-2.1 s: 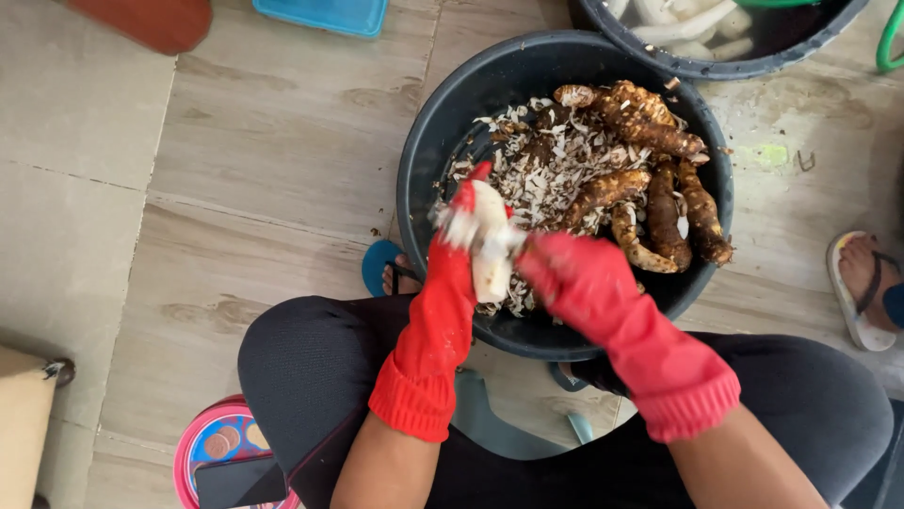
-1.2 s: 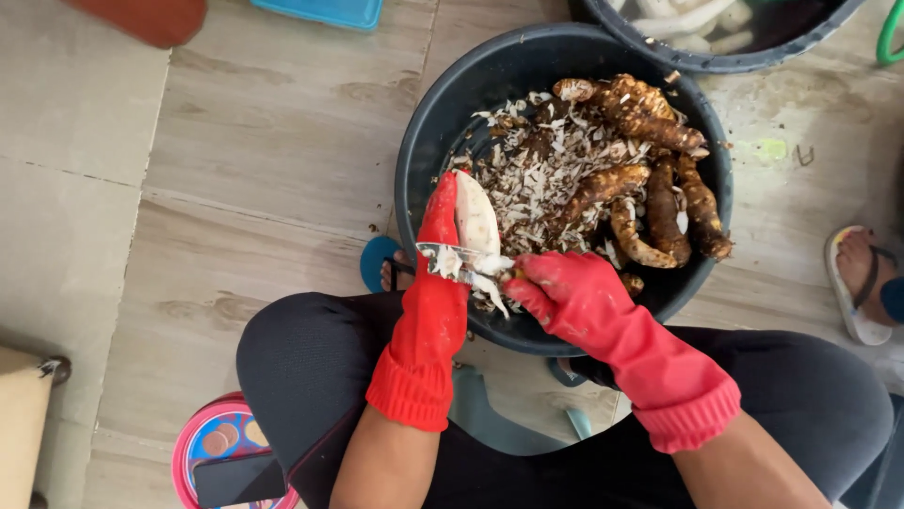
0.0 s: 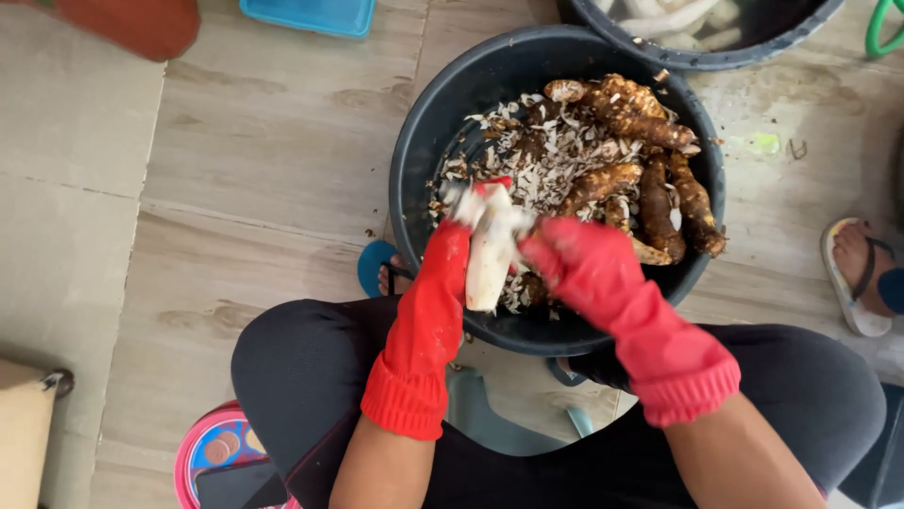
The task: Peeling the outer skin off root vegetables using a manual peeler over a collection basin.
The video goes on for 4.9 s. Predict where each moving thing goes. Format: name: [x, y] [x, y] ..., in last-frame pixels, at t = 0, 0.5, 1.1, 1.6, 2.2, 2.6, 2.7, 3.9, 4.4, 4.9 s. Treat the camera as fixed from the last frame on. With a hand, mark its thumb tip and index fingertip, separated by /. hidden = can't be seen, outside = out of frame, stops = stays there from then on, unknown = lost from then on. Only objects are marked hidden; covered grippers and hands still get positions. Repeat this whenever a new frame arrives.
peeled white root vegetable: [490, 252] [474, 233] [484, 245] [488, 240] [499, 229] [489, 236] [490, 233] [478, 216] [503, 254] [492, 263]
metal peeler with yellow handle: [501, 215] [560, 196] [498, 214] [556, 191] [538, 199] [518, 195] [536, 181] [533, 203] [511, 212] [501, 224]
left hand: [473, 204]/[507, 202] [449, 186]/[466, 164] [453, 222]/[483, 218] [478, 202]/[481, 182] [515, 258]/[505, 195] [513, 263]/[488, 197] [524, 255]/[499, 186] [504, 247]/[483, 193] [533, 288]/[516, 227] [516, 282]/[507, 225]
right hand: [522, 254]/[531, 252] [555, 212]/[546, 230] [522, 244]/[522, 240] [557, 213]/[559, 228] [549, 219]/[562, 223] [533, 229]/[539, 222] [546, 213]/[553, 223] [535, 235]/[538, 235] [531, 243]/[543, 228] [525, 251]/[535, 238]

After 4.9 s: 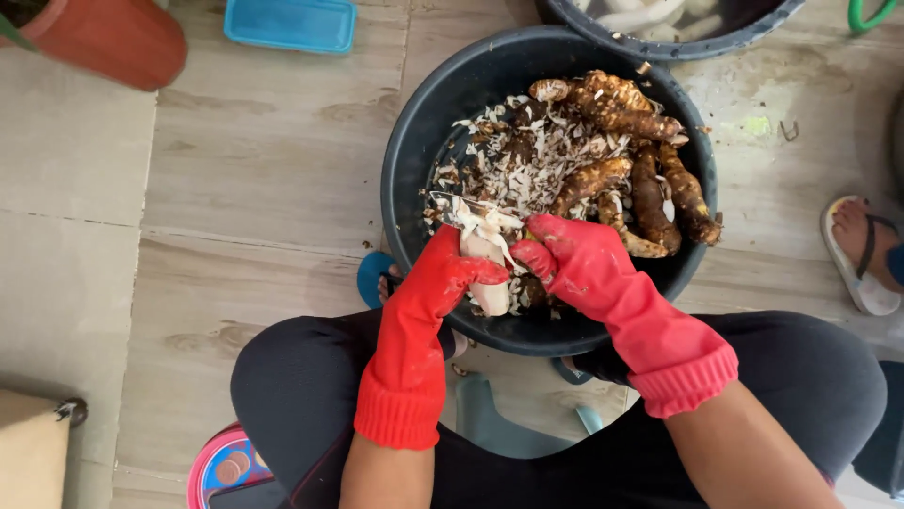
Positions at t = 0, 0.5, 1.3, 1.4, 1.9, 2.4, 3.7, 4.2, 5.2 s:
peeled white root vegetable: [486, 263] [484, 249] [521, 244] [510, 244] [474, 220] [487, 236] [486, 234] [469, 229] [474, 223]
metal peeler with yellow handle: [493, 223] [527, 196] [564, 152] [541, 162] [506, 193] [505, 193] [533, 174] [479, 248] [470, 255]
left hand: [511, 280]/[500, 224] [518, 277]/[501, 207] [525, 233]/[520, 215] [519, 226]/[513, 208] [451, 191]/[470, 184] [459, 208]/[500, 213] [491, 218]/[478, 183] [459, 208]/[473, 216] [443, 246]/[471, 247]
right hand: [518, 249]/[528, 235] [534, 213]/[541, 219] [564, 178]/[540, 197] [545, 188]/[530, 199] [528, 214]/[526, 221] [525, 224]/[534, 231] [553, 199]/[556, 203] [509, 270]/[515, 254] [502, 276]/[505, 261]

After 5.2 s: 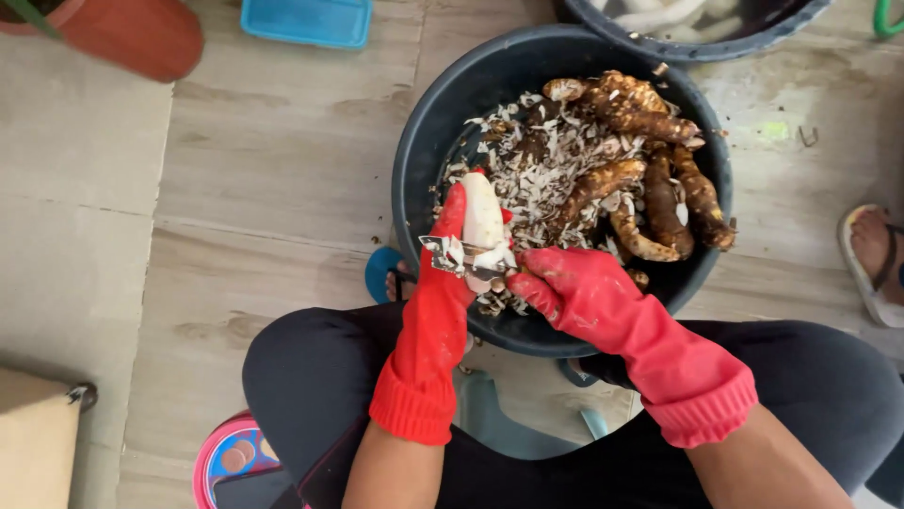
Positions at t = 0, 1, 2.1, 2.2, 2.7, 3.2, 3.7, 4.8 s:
peeled white root vegetable: [483, 226] [505, 266] [482, 254] [493, 256] [482, 243] [454, 235] [457, 233] [448, 221]
metal peeler with yellow handle: [480, 259] [545, 168] [494, 231] [525, 181] [497, 224] [492, 237] [487, 244] [483, 249]
left hand: [451, 248]/[479, 250] [486, 217]/[515, 196] [433, 218]/[464, 213] [435, 245]/[465, 235] [441, 251]/[462, 218] [414, 197]/[448, 197] [414, 209]/[438, 226] [439, 198]/[460, 188]
right hand: [511, 281]/[515, 266] [547, 214]/[552, 212] [517, 260]/[541, 261] [539, 224]/[558, 225] [522, 259]/[534, 248] [513, 270]/[526, 265] stops

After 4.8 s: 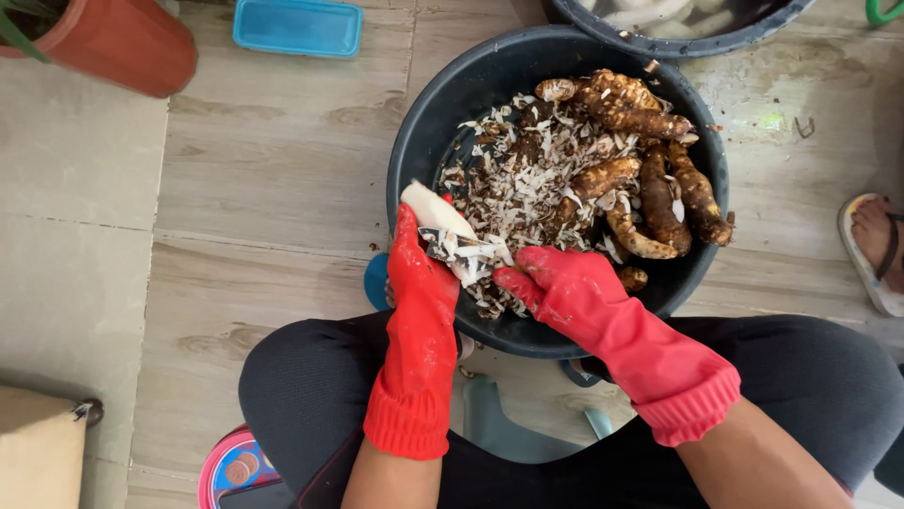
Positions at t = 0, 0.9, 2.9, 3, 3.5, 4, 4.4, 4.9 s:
peeled white root vegetable: [442, 225] [490, 260] hidden hidden hidden hidden hidden hidden
metal peeler with yellow handle: [477, 253] [511, 186] hidden [609, 268] [597, 270] [602, 297] [600, 299] [634, 176]
left hand: [433, 203]/[454, 191] [474, 218]/[488, 196] [497, 119]/[487, 114] [480, 144]/[471, 139] [495, 272]/[502, 264] [521, 150]/[504, 135] [541, 178]/[522, 147] [554, 136]/[510, 112]
right hand: [502, 277]/[524, 274] [533, 218]/[547, 225] unknown

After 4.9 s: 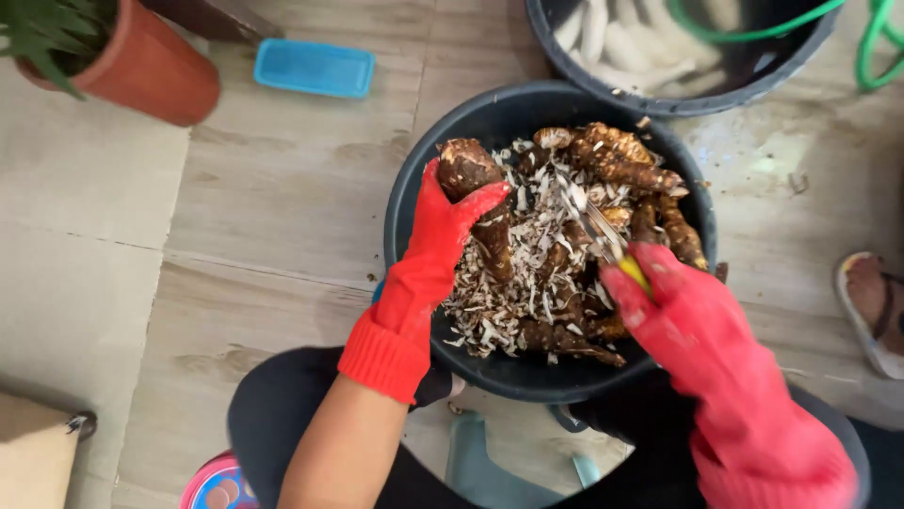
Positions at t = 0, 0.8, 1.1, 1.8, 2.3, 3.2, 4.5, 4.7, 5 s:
metal peeler with yellow handle: [602, 235] [550, 275] [504, 290] [510, 282] [555, 263] [547, 253] [509, 270] [506, 274] [532, 245]
large tapered brown root vegetable: [480, 201] [492, 327] [499, 295] [489, 292] [442, 307] [495, 322] [476, 313] [478, 327] [483, 329]
left hand: [519, 190]/[476, 159] [539, 292]/[495, 245] [513, 298]/[494, 251] [524, 305]/[494, 259] [453, 251]/[409, 215] [514, 356]/[502, 317] [504, 318]/[481, 278] [516, 327]/[498, 290] [521, 342]/[508, 306]
right hand: [594, 294]/[609, 260] [552, 300]/[551, 295] [524, 325]/[536, 298] [535, 310]/[554, 299] [554, 272]/[543, 289] [538, 264]/[550, 256] [525, 293]/[540, 291] [526, 294]/[540, 290] [536, 273]/[550, 267]

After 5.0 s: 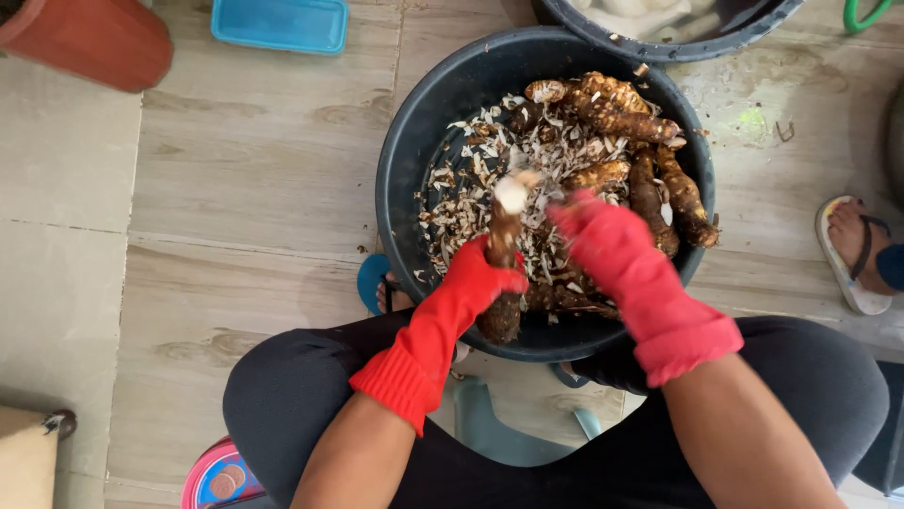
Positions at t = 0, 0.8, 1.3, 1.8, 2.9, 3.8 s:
metal peeler with yellow handle: [544, 194] [517, 186] [508, 209] [533, 199] [526, 199] [524, 137]
large tapered brown root vegetable: [501, 264] [509, 260] [486, 251] [497, 278] [503, 259] [480, 255]
left hand: [534, 286]/[519, 256] [498, 212]/[503, 206] [469, 205]/[493, 219] [488, 211]/[536, 236] [481, 210]/[523, 242] [457, 221]/[491, 229]
right hand: [548, 220]/[561, 216] [550, 210]/[553, 211] [529, 238]/[541, 235] [550, 221]/[544, 230] [543, 222]/[551, 236] [549, 173]/[552, 182]

